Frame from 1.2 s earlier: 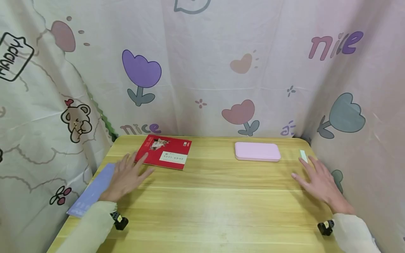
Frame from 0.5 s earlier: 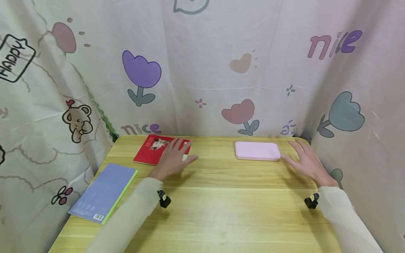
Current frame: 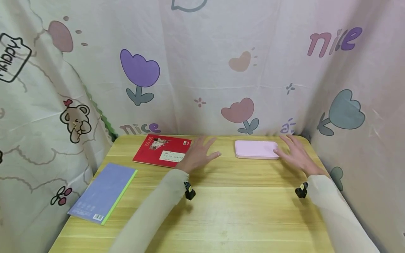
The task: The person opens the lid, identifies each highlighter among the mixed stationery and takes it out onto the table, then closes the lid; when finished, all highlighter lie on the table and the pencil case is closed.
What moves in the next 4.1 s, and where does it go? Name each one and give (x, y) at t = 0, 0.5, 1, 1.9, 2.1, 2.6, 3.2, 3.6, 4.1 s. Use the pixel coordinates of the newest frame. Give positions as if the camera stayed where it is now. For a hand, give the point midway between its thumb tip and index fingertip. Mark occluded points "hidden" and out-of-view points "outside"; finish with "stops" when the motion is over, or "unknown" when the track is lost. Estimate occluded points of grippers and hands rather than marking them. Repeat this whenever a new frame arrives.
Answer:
pink pencil case: (257, 150) (257, 150) (256, 150) (253, 154) (249, 157) (233, 164) (224, 168) stops
left hand: (214, 147) (230, 146) (241, 149) (235, 156) (230, 159) (213, 167) (205, 173) (209, 173) (209, 173)
right hand: (276, 143) (270, 143) (266, 147) (262, 156) (260, 159) (246, 167) (237, 172) (233, 171) (232, 171)

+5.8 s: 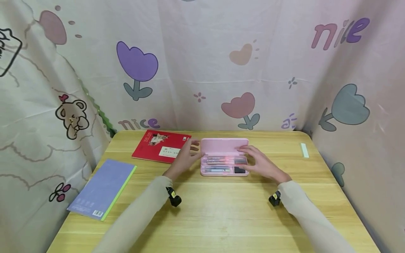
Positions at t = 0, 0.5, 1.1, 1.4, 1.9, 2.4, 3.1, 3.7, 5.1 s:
peach highlighter: (221, 162) (221, 162) (221, 162) (221, 162) (220, 162) (228, 157) (225, 185) stops
left hand: (199, 147) (205, 161) (205, 165) stops
right hand: (235, 159) (235, 158) (230, 160) (228, 164) (226, 165) (236, 160) (234, 188) (233, 190) (225, 173)

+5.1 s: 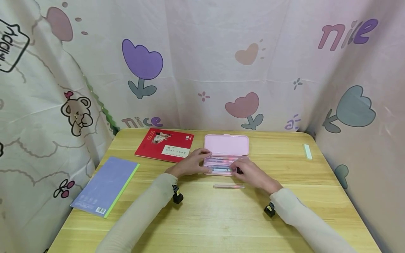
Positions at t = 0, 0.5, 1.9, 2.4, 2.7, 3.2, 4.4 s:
pale green highlighter: (220, 170) (220, 170) (220, 170) (221, 169) (221, 169) (227, 167) (230, 196)
right hand: (228, 172) (228, 174) (227, 171) (227, 171) (226, 174) (236, 170) (240, 199)

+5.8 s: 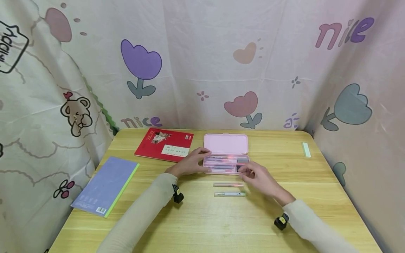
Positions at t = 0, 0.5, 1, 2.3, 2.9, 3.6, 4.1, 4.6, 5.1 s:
pink highlighter: (221, 171) (221, 171) (221, 171) (236, 175) (230, 204) stops
right hand: (237, 177) (229, 171) (228, 172) (244, 180) (239, 208) (239, 210) (238, 211) (239, 210) (238, 174)

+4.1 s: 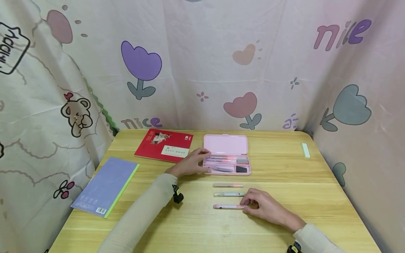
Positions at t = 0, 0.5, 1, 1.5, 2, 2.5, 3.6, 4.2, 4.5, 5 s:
purple and pink highlighter: (221, 160) (221, 160) (221, 160) (221, 160) (222, 159) (226, 156) (266, 183) stops
right hand: (238, 211) (238, 211) (237, 174) (228, 162) (224, 164) (234, 160) (277, 185) stops

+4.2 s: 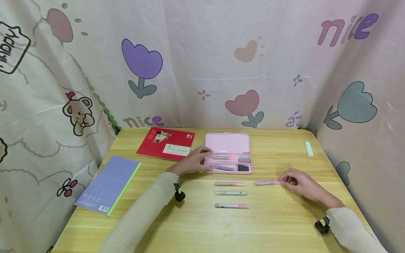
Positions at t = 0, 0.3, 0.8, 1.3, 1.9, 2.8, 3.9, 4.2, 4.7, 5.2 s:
peach highlighter: (224, 157) (224, 157) (224, 157) (224, 157) (224, 157) (224, 157) (267, 160) (276, 176) (272, 194) (270, 194)
right hand: (279, 185) (279, 185) (279, 185) (275, 174) (241, 159) (230, 160) (276, 163) (287, 178) (283, 196) (280, 197)

